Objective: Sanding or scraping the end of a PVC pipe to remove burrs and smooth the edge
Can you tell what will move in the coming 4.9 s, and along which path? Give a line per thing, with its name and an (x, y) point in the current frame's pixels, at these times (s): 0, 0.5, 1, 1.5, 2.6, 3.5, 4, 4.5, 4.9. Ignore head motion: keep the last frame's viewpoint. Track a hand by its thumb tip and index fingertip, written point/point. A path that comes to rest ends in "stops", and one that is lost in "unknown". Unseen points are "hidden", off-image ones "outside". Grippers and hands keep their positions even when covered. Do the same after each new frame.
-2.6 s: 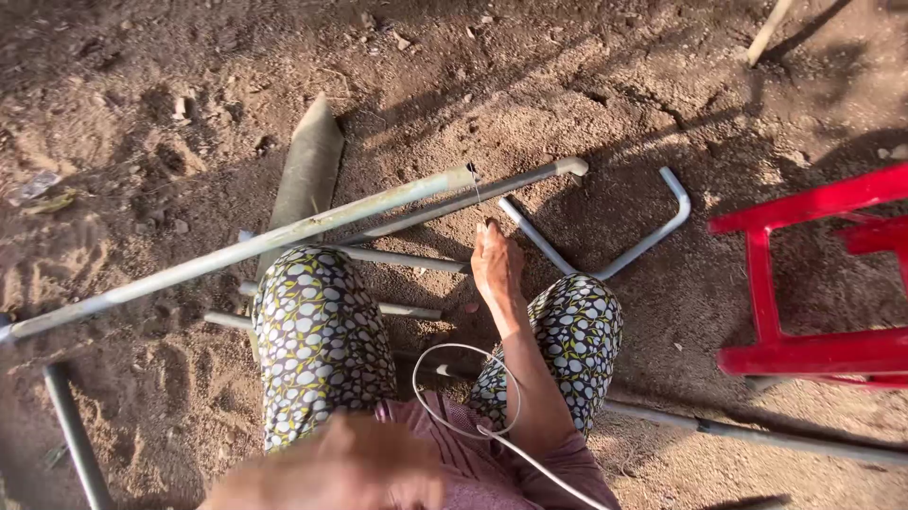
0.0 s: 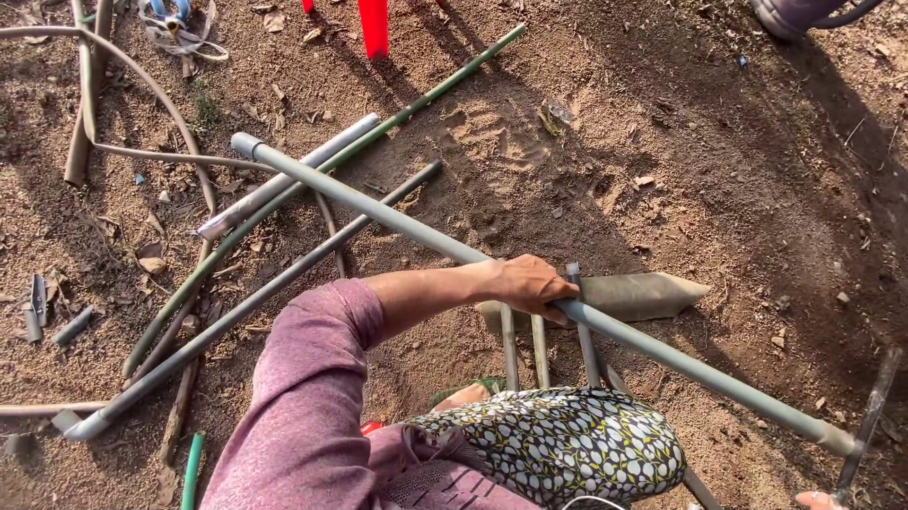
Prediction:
long grey PVC pipe: (525, 283) (504, 284) (478, 280) (483, 282) (469, 217) (468, 247) (458, 230) (458, 233) (481, 240)
hacksaw blade: hidden (757, 429) (713, 409) (720, 421) (767, 447) (789, 418) (818, 492) outside outside
left hand: (564, 323)/(563, 302) (529, 302)/(519, 294) (497, 295)/(497, 285) (507, 291)/(500, 292) (497, 249)/(513, 232) (604, 339)/(622, 312) (625, 304)/(635, 281) (545, 356)/(548, 347) (563, 339)/(571, 333)

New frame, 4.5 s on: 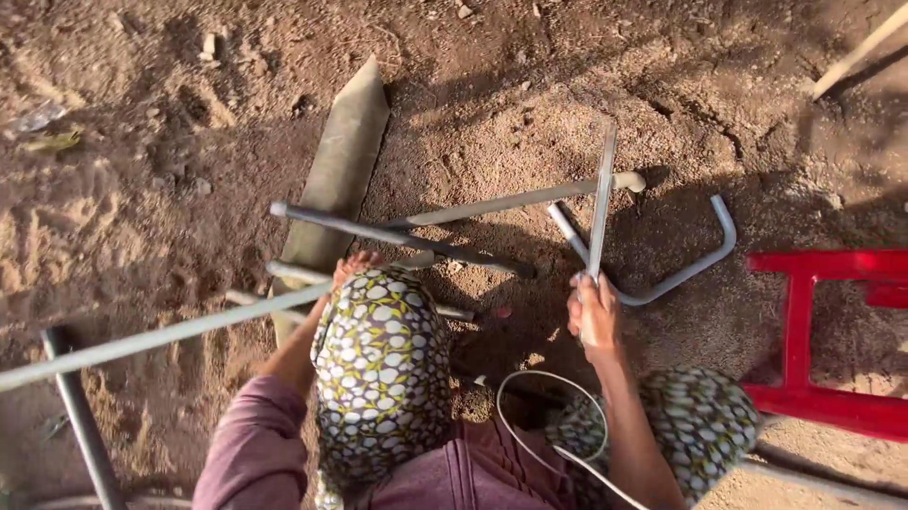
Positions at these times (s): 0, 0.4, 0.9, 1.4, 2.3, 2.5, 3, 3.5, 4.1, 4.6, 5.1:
long grey PVC pipe: (177, 331) (199, 311) (211, 273) (221, 337) (231, 330) (235, 335) (240, 333) (259, 342) (230, 324) (227, 327) (229, 338)
hacksaw blade: (602, 210) (640, 254) (620, 238) (534, 194) (483, 179) (487, 171) (487, 171) (497, 202) (481, 164) (481, 179) (480, 166)
left hand: (382, 275)/(376, 264) (371, 251)/(370, 239) (370, 226)/(355, 202) (421, 220)/(405, 199) (449, 215)/(442, 195) (461, 223)/(454, 203) (462, 228)/(455, 208) (470, 242)/(456, 229) (449, 226)/(437, 215) (444, 208)/(434, 189) (444, 208)/(441, 189)
right hand: (587, 276)/(570, 282) (599, 321)/(583, 313) (594, 311)/(577, 306) (554, 259)/(549, 249) (499, 252)/(507, 237) (506, 244)/(511, 231) (509, 247)/(512, 238) (522, 277)/(517, 247) (493, 245)/(497, 228) (500, 244)/(505, 220) (497, 228)/(502, 206)

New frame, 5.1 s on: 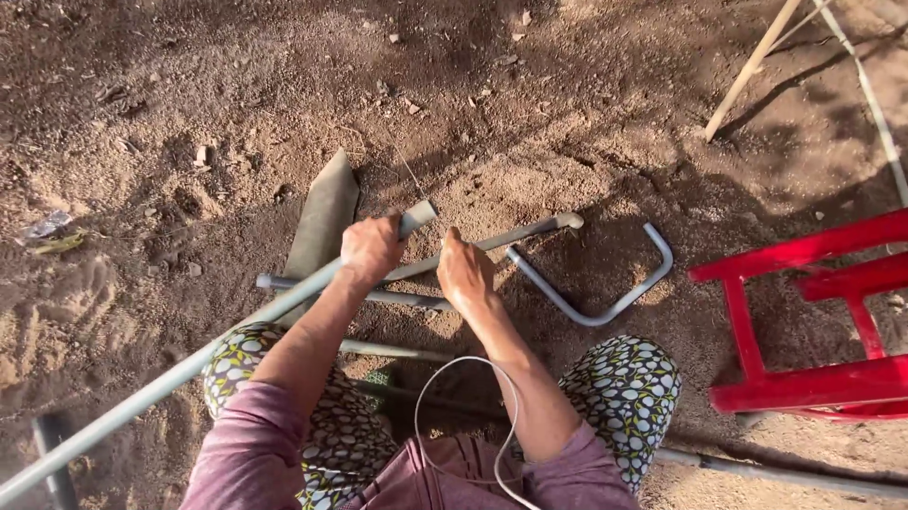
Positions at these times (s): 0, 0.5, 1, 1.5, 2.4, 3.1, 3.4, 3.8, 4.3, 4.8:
long grey PVC pipe: (191, 367) (184, 362) (180, 346) (186, 363) (195, 355) (195, 357) (196, 358) (197, 359) (192, 363) (191, 367)
hacksaw blade: (424, 197) (420, 220) (419, 217) (426, 216) stops
left hand: (397, 237)/(392, 222) (384, 240)/(378, 231) (380, 226)/(373, 213) (394, 238)/(391, 224) (412, 251)/(398, 244) (414, 251)/(402, 229) (414, 249)/(405, 234) (415, 250)/(403, 236) (410, 251)/(403, 233) (407, 246)/(400, 237)
right hand: (446, 249)/(449, 230) (443, 265)/(445, 255) (446, 270)/(445, 255) (445, 264)/(450, 244) (451, 257)/(453, 250) stops

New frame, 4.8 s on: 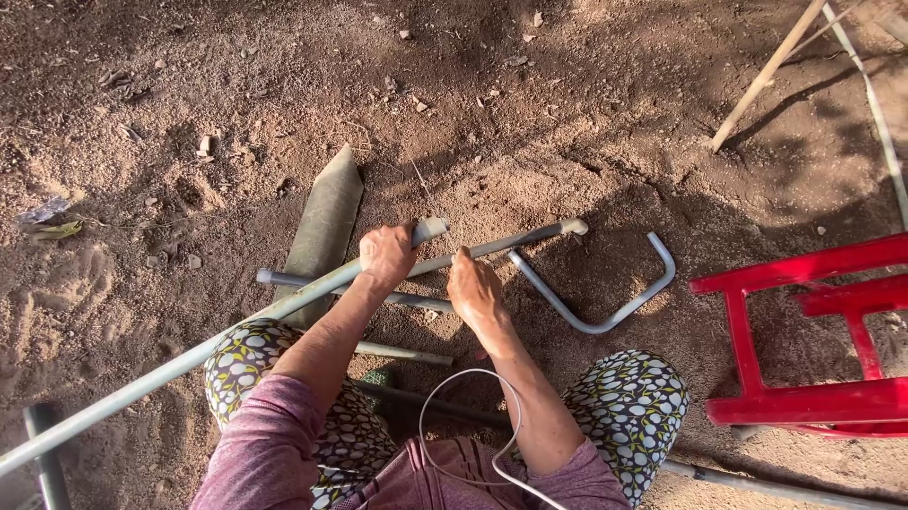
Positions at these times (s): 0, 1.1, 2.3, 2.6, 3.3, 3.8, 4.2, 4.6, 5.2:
long grey PVC pipe: (194, 357) (192, 349) (195, 344) (200, 355) (208, 340) stops
hacksaw blade: (436, 210) (435, 210) (433, 199) (447, 195) (449, 215) (449, 210) (443, 212) (444, 197) (446, 208)
left hand: (414, 246)/(408, 236) (419, 252)/(407, 238) (415, 235)/(401, 218) (424, 242)/(417, 232) (416, 231)/(407, 223) (418, 231)/(410, 219) (403, 227)/(394, 222) (417, 236)/(409, 224) (411, 230)/(404, 221)
right hand: (458, 257)/(459, 256) (455, 260)/(457, 261) (459, 252)/(458, 251) (465, 243)/(462, 245) (468, 265)/(469, 254) (468, 267)/(471, 257) (463, 269)/(468, 255) (460, 249)/(462, 236) (461, 263)/(464, 245)

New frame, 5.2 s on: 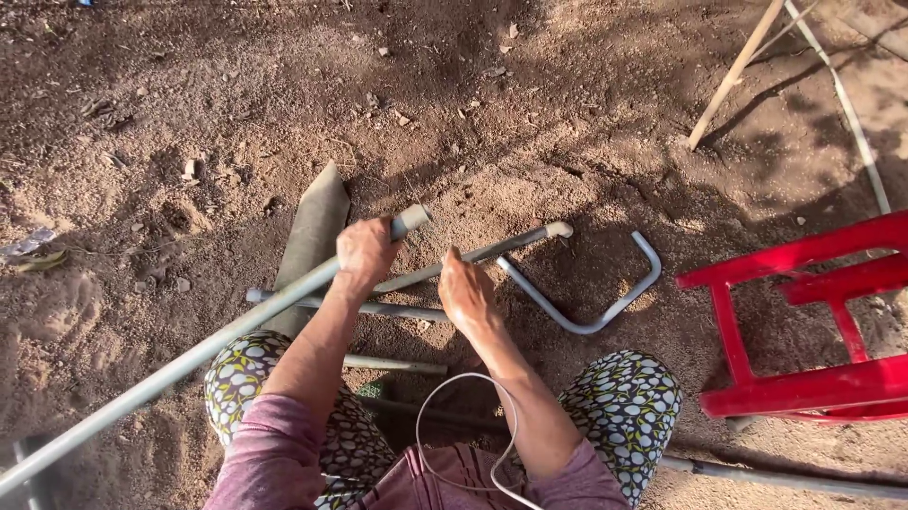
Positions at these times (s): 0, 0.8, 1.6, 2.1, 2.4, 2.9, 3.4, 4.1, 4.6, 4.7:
hacksaw blade: (428, 214) (427, 219) (421, 217) (413, 221) (418, 212) (421, 205) (425, 226) (425, 195) (433, 211) (430, 217)
left hand: (395, 238)/(388, 229) (399, 240)/(385, 233) (376, 224)/(369, 212) (361, 220)/(356, 205) (374, 233)/(370, 221) (395, 245)/(386, 234) (396, 243)/(385, 235) (417, 252)/(405, 237) (399, 235)/(391, 230) (392, 235)/(386, 222)
right hand: (446, 267)/(449, 249) (449, 269)/(450, 263) (445, 274)/(448, 262) (440, 281)/(442, 261) (439, 271)/(440, 251) (442, 251)/(443, 241) (448, 281)/(446, 262) (452, 250)/(450, 243) (459, 266)/(458, 253) (458, 275)/(458, 265)

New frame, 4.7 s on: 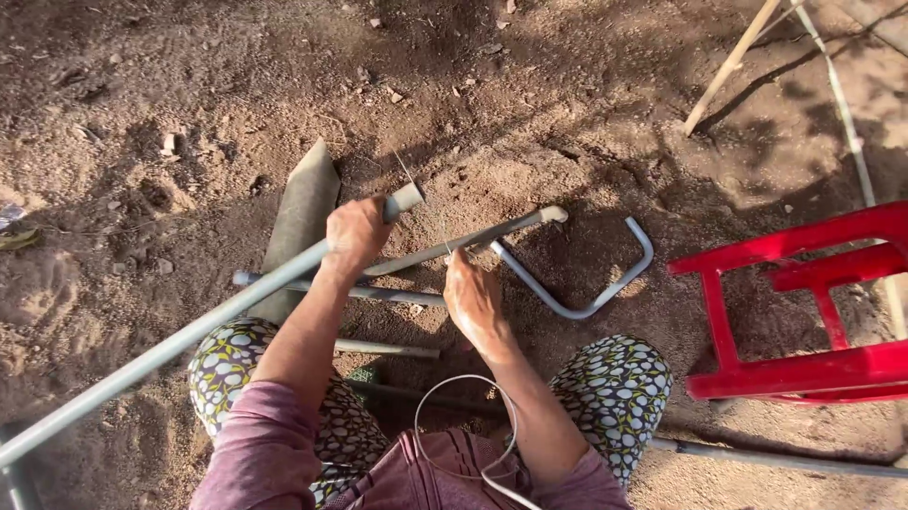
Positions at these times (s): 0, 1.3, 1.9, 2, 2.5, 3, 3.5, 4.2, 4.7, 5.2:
long grey PVC pipe: (184, 340) (185, 354) (184, 347) (186, 346) (188, 354) (187, 359) (185, 363) (179, 356) (178, 356) (185, 348)
left hand: (387, 224)/(382, 211) (395, 231)/(390, 223) (384, 227)/(380, 218) (393, 231)/(389, 223) (396, 240)/(390, 235) (392, 238)/(385, 233) (398, 236)/(391, 232) (372, 220)/(372, 215) (371, 221)/(363, 208) (365, 218)/(360, 210)
right hand: (455, 266)/(455, 256) (446, 249)/(448, 239) (452, 278)/(453, 266) (453, 271)/(454, 259) (450, 278)/(451, 256) (449, 270)/(451, 256) (444, 262)/(449, 245) (443, 274)/(444, 258) (443, 276)/(444, 262) (449, 280)/(450, 269)

